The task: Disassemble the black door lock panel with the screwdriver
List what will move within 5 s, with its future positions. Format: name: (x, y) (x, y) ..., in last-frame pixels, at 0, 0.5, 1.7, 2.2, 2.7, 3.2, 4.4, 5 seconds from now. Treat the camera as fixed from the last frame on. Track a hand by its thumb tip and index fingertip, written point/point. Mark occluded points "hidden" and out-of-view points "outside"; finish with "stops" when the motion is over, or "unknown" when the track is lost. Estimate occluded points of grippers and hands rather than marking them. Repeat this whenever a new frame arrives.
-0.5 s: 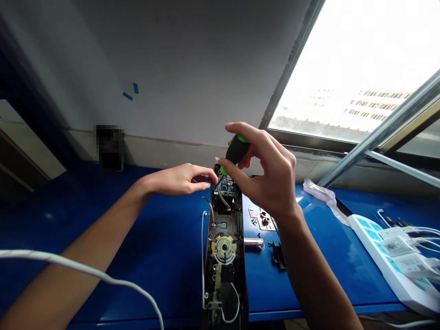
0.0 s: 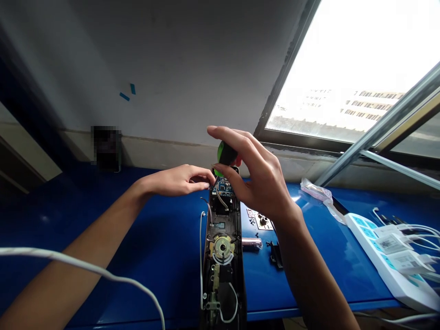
green and black screwdriver: (224, 159) (232, 155) (238, 161) (236, 163) (240, 162) (239, 164) (297, 191) (303, 193)
left hand: (211, 187)/(218, 187) (212, 185)/(217, 183) (211, 185)/(217, 183) (210, 185)/(217, 184) (209, 184)/(217, 183) (209, 185)/(217, 183) (255, 205)/(255, 211) (254, 213)/(255, 219)
right hand: (225, 164)/(208, 133) (220, 157)/(222, 137) (233, 165)/(221, 137) (231, 167)/(218, 134) (233, 165)/(223, 129) (236, 168)/(225, 130) (294, 187)/(283, 174) (302, 187)/(290, 176)

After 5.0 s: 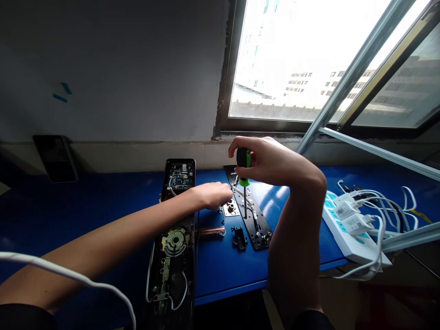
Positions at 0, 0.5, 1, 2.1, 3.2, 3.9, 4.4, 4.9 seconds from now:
green and black screwdriver: (244, 177) (226, 174) (238, 179) (230, 173) (197, 119) (187, 122) (189, 122) (183, 126)
left hand: (217, 203)/(218, 208) (203, 192)/(205, 197) (213, 198)/(215, 203) (209, 193)/(210, 196) (180, 167)/(193, 166) (179, 169)/(193, 166) stops
right hand: (242, 172)/(232, 161) (223, 169)/(213, 157) (235, 174)/(224, 162) (226, 173)/(215, 159) (195, 131)/(198, 93) (189, 135)/(184, 93) (183, 134)/(187, 101) (181, 135)/(176, 113)

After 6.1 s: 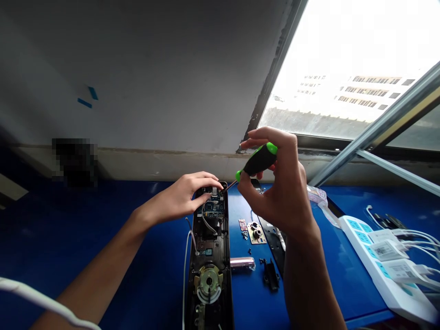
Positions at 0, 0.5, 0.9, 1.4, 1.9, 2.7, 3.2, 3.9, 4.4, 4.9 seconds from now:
green and black screwdriver: (252, 166) (256, 168) (256, 168) (254, 168) (253, 171) (343, 171) (326, 181) (292, 201) (273, 192) (224, 154)
left hand: (213, 196)/(225, 190) (213, 196)/(226, 192) (213, 195)/(226, 192) (216, 194)/(227, 192) (217, 191)/(227, 190) (242, 199)/(242, 202) (258, 216)/(255, 225) (244, 225)/(249, 233) (230, 202)/(235, 203) (192, 178)/(203, 178)
right hand: (245, 173)/(248, 139) (245, 168)/(250, 152) (249, 170)/(249, 145) (245, 172)/(247, 145) (251, 174)/(244, 146) (320, 179)/(360, 146) (317, 188)/(317, 159) (292, 204)/(277, 184) (268, 199)/(262, 167) (218, 169)/(229, 124)

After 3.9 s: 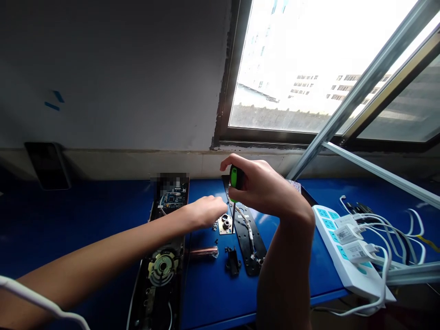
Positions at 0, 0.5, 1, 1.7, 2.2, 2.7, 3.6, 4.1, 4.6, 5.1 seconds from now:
green and black screwdriver: (235, 188) (195, 175) (154, 144) (139, 149) (138, 156) (149, 157) (143, 156) (141, 158) stops
left hand: (210, 217)/(213, 224) (183, 192)/(189, 193) (148, 172)/(162, 172) (149, 182)/(162, 184) (157, 195)/(167, 179) stops
right hand: (236, 191)/(223, 173) (196, 183)/(182, 153) (155, 159)/(150, 117) (146, 161)/(131, 124) (137, 162)/(123, 138) (148, 160)/(141, 146) (147, 165)/(128, 141) (146, 168)/(125, 142) (145, 163)/(126, 141) (148, 168)/(125, 140)

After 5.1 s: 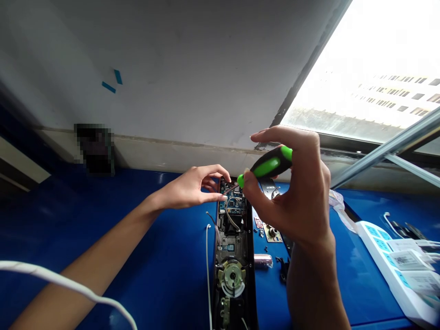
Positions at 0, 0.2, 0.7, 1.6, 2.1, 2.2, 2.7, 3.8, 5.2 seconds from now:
green and black screwdriver: (261, 169) (259, 172) (283, 168) hidden hidden hidden (362, 222) (391, 229) (298, 216)
black door lock panel: (232, 281) (232, 281) (232, 281) (232, 281) (232, 281) (232, 281) (232, 281) (232, 281) (219, 261)
left hand: (227, 199)/(232, 182) (227, 199)/(231, 184) (225, 206)/(234, 183) (223, 203)/(233, 183) (233, 194)/(234, 194) (243, 197)/(243, 198) (263, 223)/(268, 232) unknown
right hand: (252, 175)/(253, 142) (249, 170)/(245, 155) (267, 165)/(276, 140) (265, 161)/(266, 142) (312, 164)/(344, 143) (317, 171)/(344, 148) (314, 203)/(310, 181) (325, 210)/(321, 185) (272, 204)/(267, 185)

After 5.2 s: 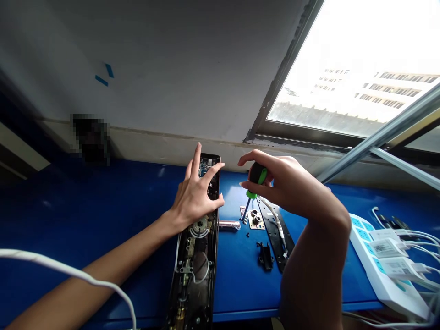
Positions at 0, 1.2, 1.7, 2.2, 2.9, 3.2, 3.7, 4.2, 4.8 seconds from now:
green and black screwdriver: (253, 188) (240, 217) (231, 227) (227, 229) stops
black door lock panel: (198, 240) (202, 230) stops
left hand: (220, 194)/(224, 165) (227, 207)/(224, 209) (223, 212)/(223, 213) (215, 208)/(216, 211) (214, 209)/(212, 214) (215, 209)/(215, 212) (212, 205)/(202, 210) (208, 207)/(199, 210) (210, 215)/(200, 216)
right hand: (244, 186)/(240, 169) (241, 217)/(239, 213) (228, 219)/(232, 216) (226, 183)/(231, 189) (230, 186)/(232, 195) (227, 190)/(229, 199) (228, 201)/(221, 194) (230, 205)/(220, 197) (229, 205)/(220, 198)

